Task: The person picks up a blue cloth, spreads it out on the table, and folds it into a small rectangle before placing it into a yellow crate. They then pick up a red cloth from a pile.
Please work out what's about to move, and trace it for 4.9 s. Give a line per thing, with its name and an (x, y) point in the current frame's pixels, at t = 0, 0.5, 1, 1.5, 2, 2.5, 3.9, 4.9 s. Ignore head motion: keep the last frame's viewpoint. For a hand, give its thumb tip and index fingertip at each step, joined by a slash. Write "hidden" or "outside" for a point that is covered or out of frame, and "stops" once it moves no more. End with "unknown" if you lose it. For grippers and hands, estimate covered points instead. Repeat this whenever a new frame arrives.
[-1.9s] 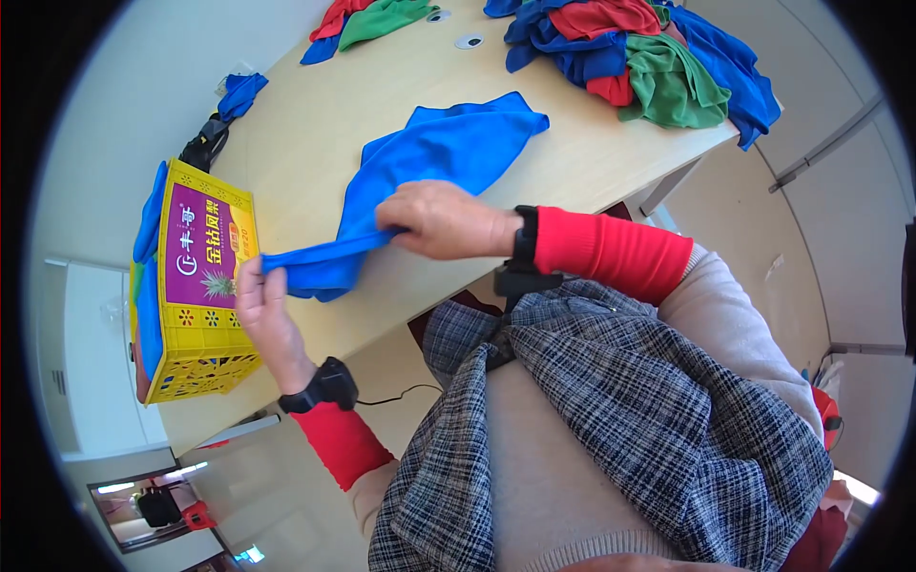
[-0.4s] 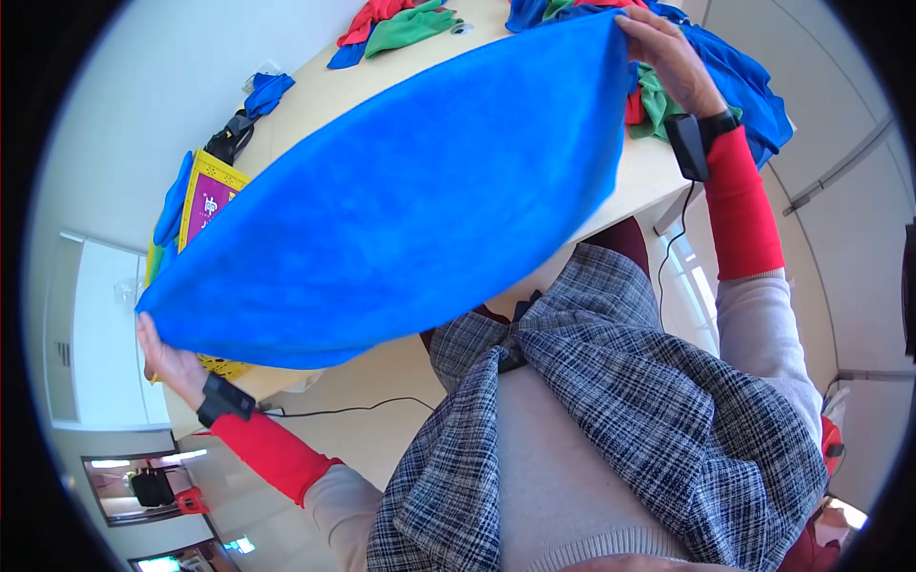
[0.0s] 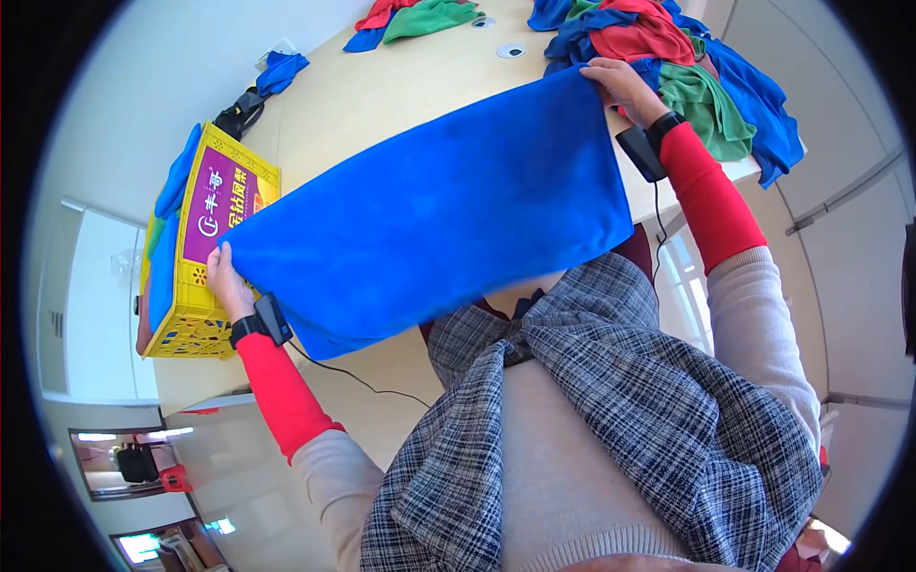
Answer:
blue cloth: (437, 212) (439, 219) (395, 200) (405, 195) (318, 158) (393, 189) (384, 82) (322, 90)
left hand: (224, 241)/(229, 240) (274, 182)/(274, 185) (376, 125)/(369, 128) (375, 126)/(366, 115) (398, 137)/(390, 122) (364, 102)/(357, 99) (218, 101)/(226, 93) (250, 94)/(258, 77)
right hand: (584, 64)/(581, 75) (511, 90)/(514, 102) (381, 113)/(388, 122) (387, 111)/(396, 114) (392, 115)/(401, 130) (422, 133)/(426, 142) outside (382, 106)/(358, 90)

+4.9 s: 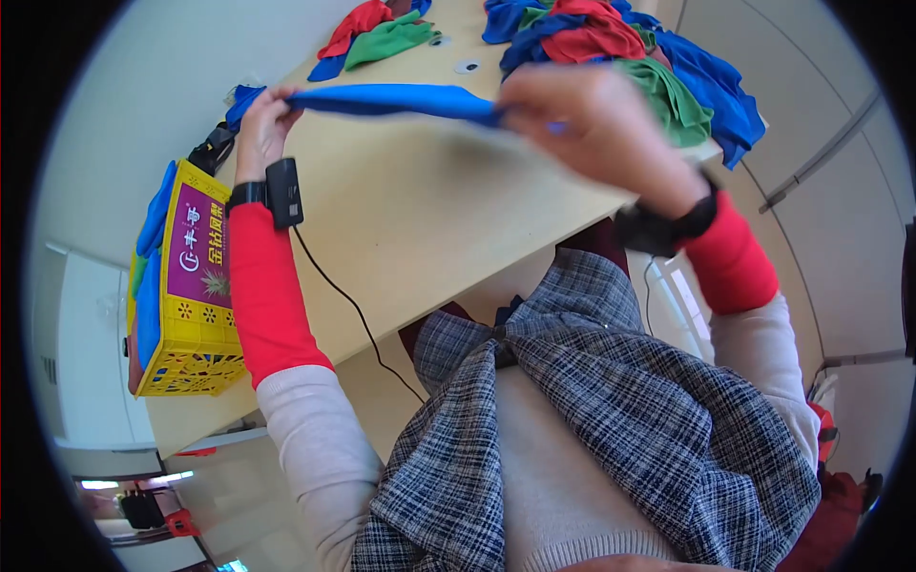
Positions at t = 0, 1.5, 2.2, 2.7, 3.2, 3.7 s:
blue cloth: (401, 100) (427, 197) (429, 202) (430, 204) (431, 200) (445, 208)
left hand: (286, 104)/(295, 88) (376, 313)/(376, 305) (376, 319)/(376, 309) (376, 322)/(376, 313) (414, 287)/(405, 257) (451, 177)/(446, 151)
right hand: (521, 119)/(506, 103) (535, 185)/(527, 175) (534, 183)/(527, 180) (536, 186)/(532, 180) (496, 228)/(489, 211) (482, 234)/(473, 204)

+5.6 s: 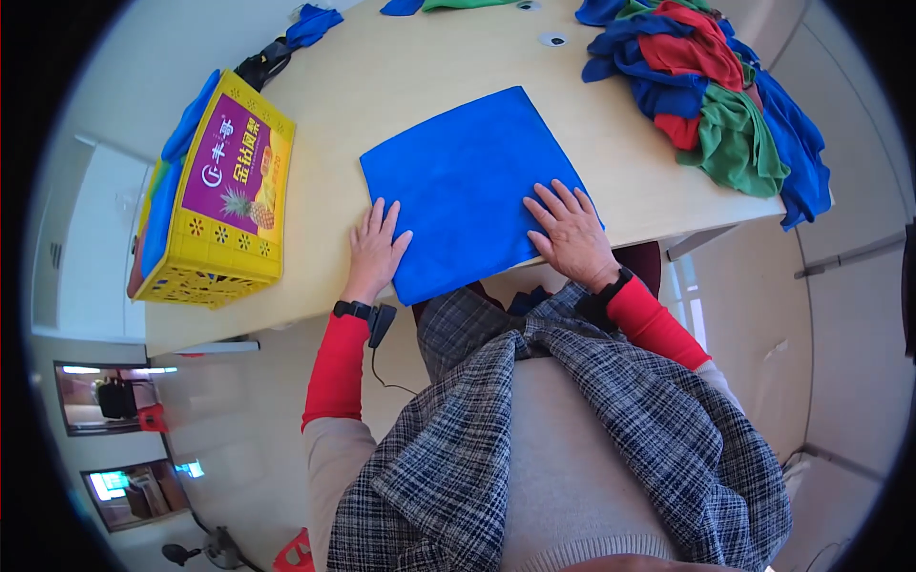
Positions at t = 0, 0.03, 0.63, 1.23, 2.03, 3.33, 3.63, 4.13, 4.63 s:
blue cloth: (469, 193) (468, 195) (463, 203) (465, 216) (464, 199) (483, 190) (472, 206) stops
left hand: (408, 235)/(395, 204) (406, 239)/(392, 208) (402, 298)/(408, 281) (371, 248)/(366, 251) (381, 245)/(362, 231) (458, 225)/(447, 196) (445, 225)/(425, 196) (409, 222)/(382, 202) (409, 224)/(380, 205)
right hand: (531, 236)/(527, 200) (531, 236)/(527, 200) (543, 262)/(533, 216) (559, 184)/(557, 174) (555, 175)/(565, 156) (446, 233)/(450, 192) (490, 195)/(497, 160) (520, 173)/(535, 142) (522, 179)/(538, 145)

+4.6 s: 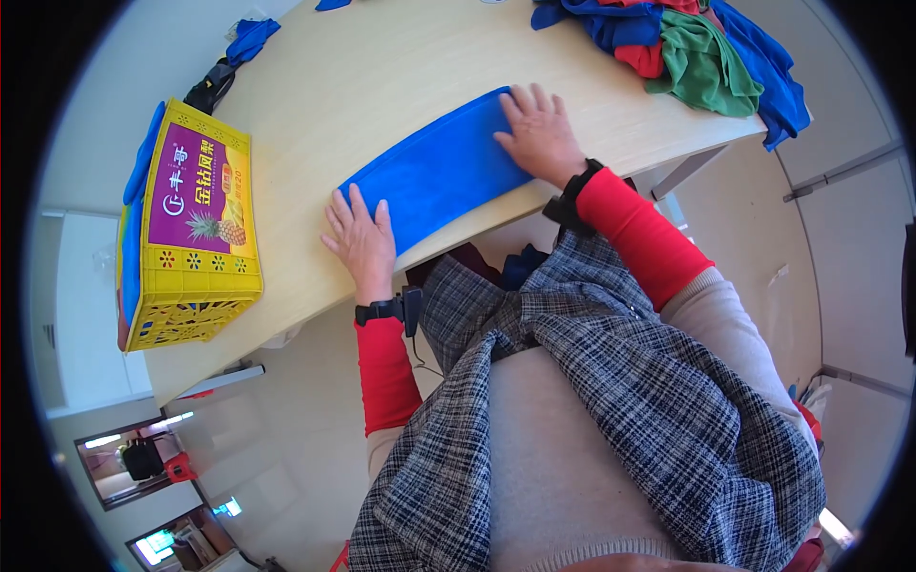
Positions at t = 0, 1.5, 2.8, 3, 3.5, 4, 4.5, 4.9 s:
blue cloth: (441, 172) (441, 167) (431, 166) (457, 162) (481, 165) (465, 161) (475, 159) (458, 162)
left hand: (381, 201)/(348, 189) (399, 193)/(375, 172) (395, 135)/(392, 130) (455, 126)/(447, 129) (497, 129)/(489, 140) (428, 177)/(409, 150) unknown
right hand: (491, 131)/(502, 95) (491, 129)/(500, 95) (430, 257)/(424, 197) (457, 273)/(445, 228) (469, 269)/(453, 235) (467, 259)/(445, 222) (429, 183)/(433, 147) (467, 164)/(459, 128)

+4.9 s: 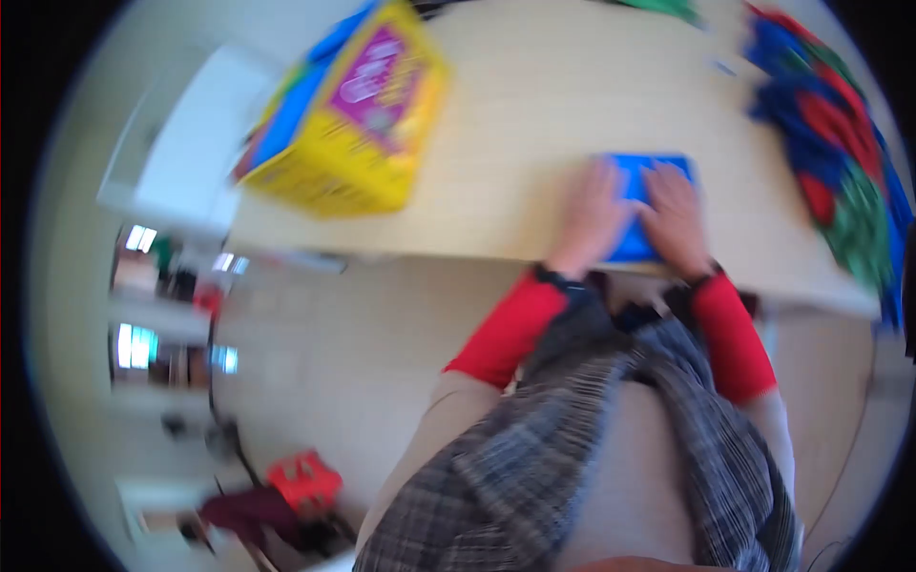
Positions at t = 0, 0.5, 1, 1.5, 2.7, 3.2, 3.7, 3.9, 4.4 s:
left hand: (631, 209)/(618, 174) (652, 206)/(634, 169) (659, 228)/(637, 183) (652, 233)/(633, 186) stops
right hand: (643, 206)/(650, 170) (654, 198)/(651, 165) (651, 197)/(653, 165) (667, 197)/(672, 165) (629, 198)/(629, 168) (657, 191)/(660, 162) (666, 192)/(669, 163) unknown

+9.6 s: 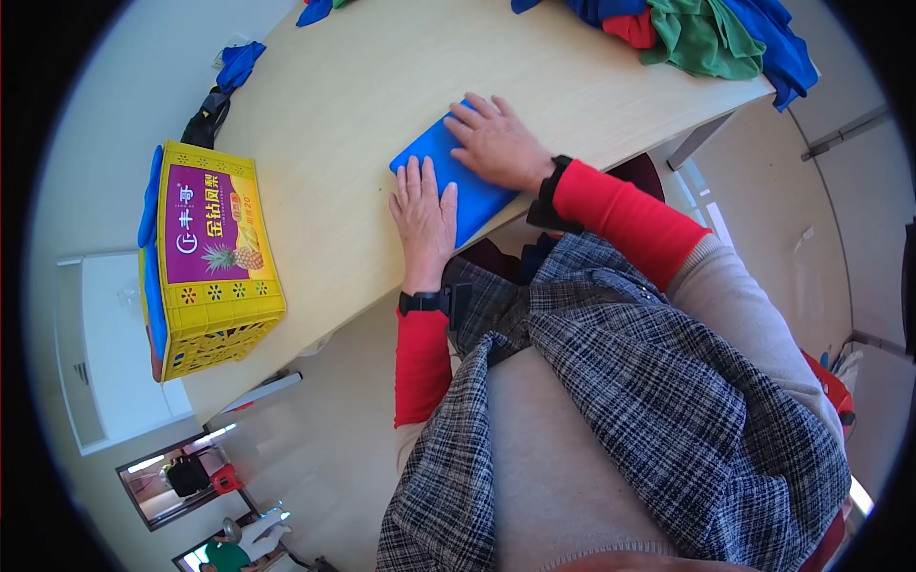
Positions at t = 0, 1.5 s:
left hand: (453, 185)/(422, 157) (475, 224)/(463, 188)

